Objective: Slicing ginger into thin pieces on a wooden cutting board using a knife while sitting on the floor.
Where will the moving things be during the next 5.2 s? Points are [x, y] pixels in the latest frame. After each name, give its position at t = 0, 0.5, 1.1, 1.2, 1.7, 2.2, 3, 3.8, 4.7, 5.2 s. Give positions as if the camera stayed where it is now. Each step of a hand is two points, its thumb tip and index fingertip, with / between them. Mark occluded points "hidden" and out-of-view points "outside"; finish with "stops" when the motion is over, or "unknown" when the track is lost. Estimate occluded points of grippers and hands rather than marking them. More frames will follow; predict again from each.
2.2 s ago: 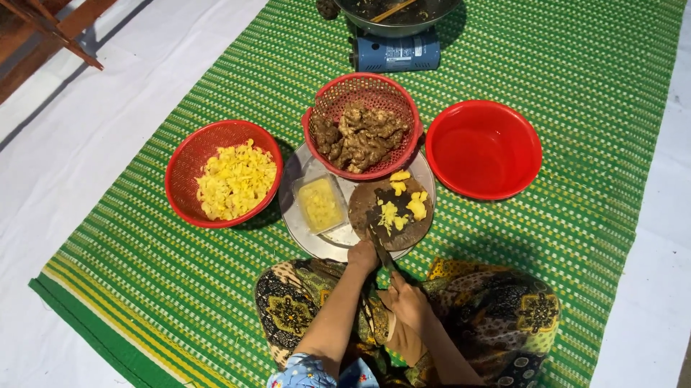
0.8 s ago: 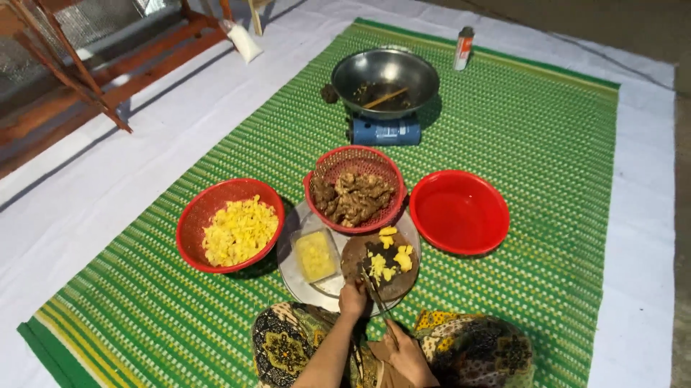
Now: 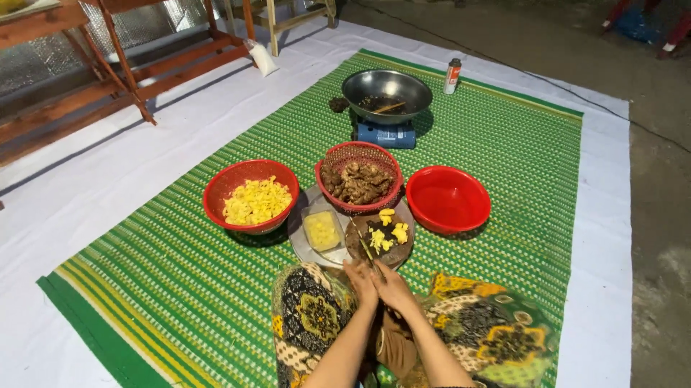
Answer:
kitchen knife with wooden handle: [368, 252] [392, 242] [401, 267] [405, 262] [415, 270] [410, 279] [406, 269] [405, 274] [413, 270] [412, 270]
left hand: [366, 261]/[344, 257] [360, 263]/[349, 261] [399, 245]/[370, 232] [399, 243]/[371, 232] [371, 241]/[374, 239] [376, 242]/[377, 225] [378, 242]/[383, 229] [386, 235]/[381, 233] [371, 244]/[368, 232] [369, 241]/[369, 236]
right hand: [372, 271]/[375, 262] [400, 272]/[405, 255] [412, 297]/[418, 270] [414, 294]/[421, 268] [424, 304]/[428, 280] [426, 306]/[416, 304] [414, 298]/[412, 292] [425, 293]/[410, 293] [420, 305]/[427, 283] [469, 302]/[488, 287]

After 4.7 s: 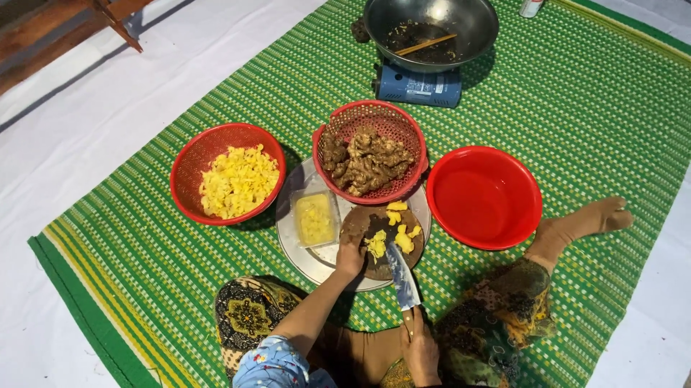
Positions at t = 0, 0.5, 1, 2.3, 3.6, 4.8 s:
bunch of shredded ginger: [376, 245] [376, 245] [374, 246] [307, 219] stops
left hand: [362, 248]/[362, 233] [361, 244]/[362, 238] [361, 242]/[365, 238] [315, 222]/[312, 221] [374, 248]/[367, 241] [313, 228]/[311, 228]
right hand: [404, 331]/[418, 307] [462, 340]/[490, 329] [469, 309]/[511, 299] [473, 307]/[517, 299] [473, 304]/[518, 298] [468, 304]/[513, 296]

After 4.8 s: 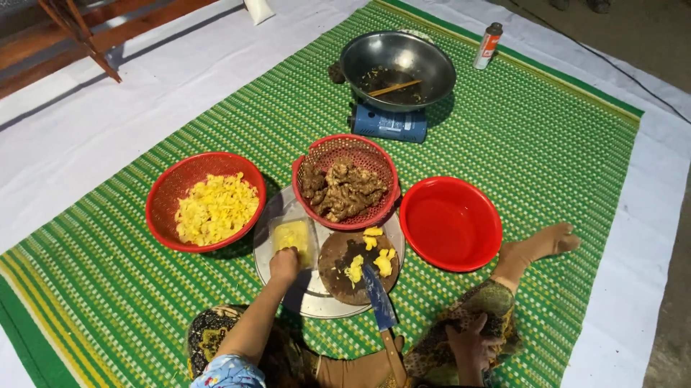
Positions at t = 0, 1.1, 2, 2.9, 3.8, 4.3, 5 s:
left hand: [296, 255]/[294, 255] [350, 270]/[347, 266] [322, 255]/[325, 250] [298, 258]/[299, 259] [347, 273]/[346, 262] [329, 263]/[330, 258] [298, 251]/[292, 253]

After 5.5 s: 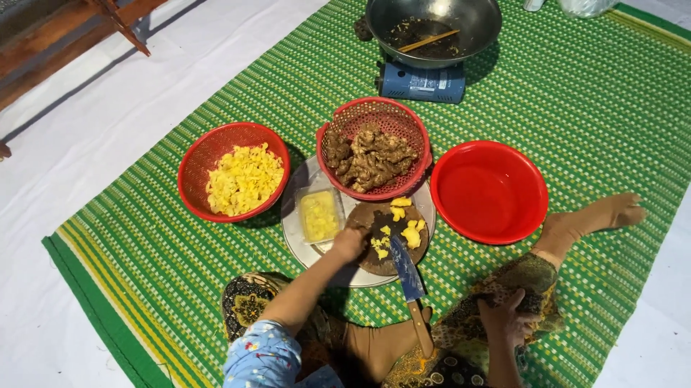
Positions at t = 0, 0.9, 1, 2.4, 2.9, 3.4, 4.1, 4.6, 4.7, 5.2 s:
left hand: [361, 239]/[363, 234] [345, 229]/[350, 226] [338, 225]/[341, 221] [376, 256]/[376, 253] [328, 221]/[331, 218] [315, 209]/[315, 201] [330, 210]/[331, 205] [375, 235]/[382, 230] [378, 234]/[378, 232] [356, 222]/[357, 223]

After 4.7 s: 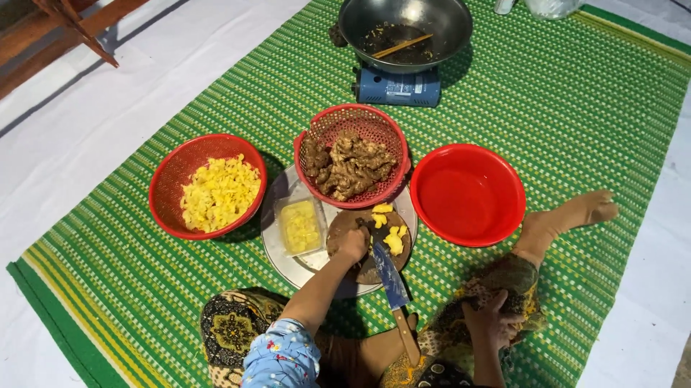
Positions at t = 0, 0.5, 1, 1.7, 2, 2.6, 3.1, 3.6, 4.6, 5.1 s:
left hand: [363, 242]/[364, 240] [341, 231]/[342, 232] [300, 216]/[298, 209] [358, 240]/[366, 228] [361, 244]/[368, 239] [368, 256]/[369, 244] [353, 245]/[352, 242] [297, 219]/[297, 216] [299, 208]/[293, 207] [293, 212]/[295, 215]

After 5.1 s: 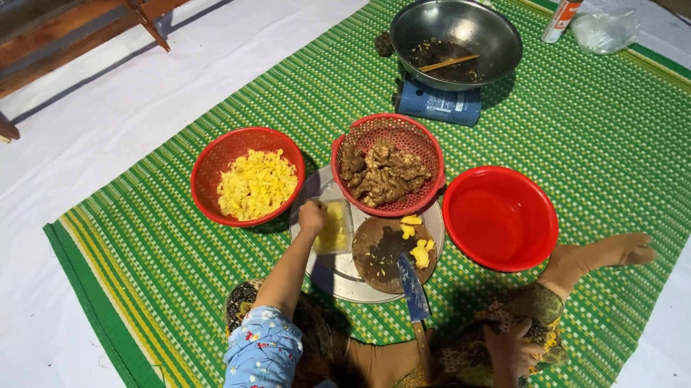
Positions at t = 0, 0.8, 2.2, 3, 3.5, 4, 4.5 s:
left hand: [321, 211]/[324, 215] [304, 267]/[308, 264] [308, 274]/[305, 271] [316, 279]/[311, 279] [316, 280]/[312, 278] [313, 281]/[309, 278] [309, 281]/[307, 282]

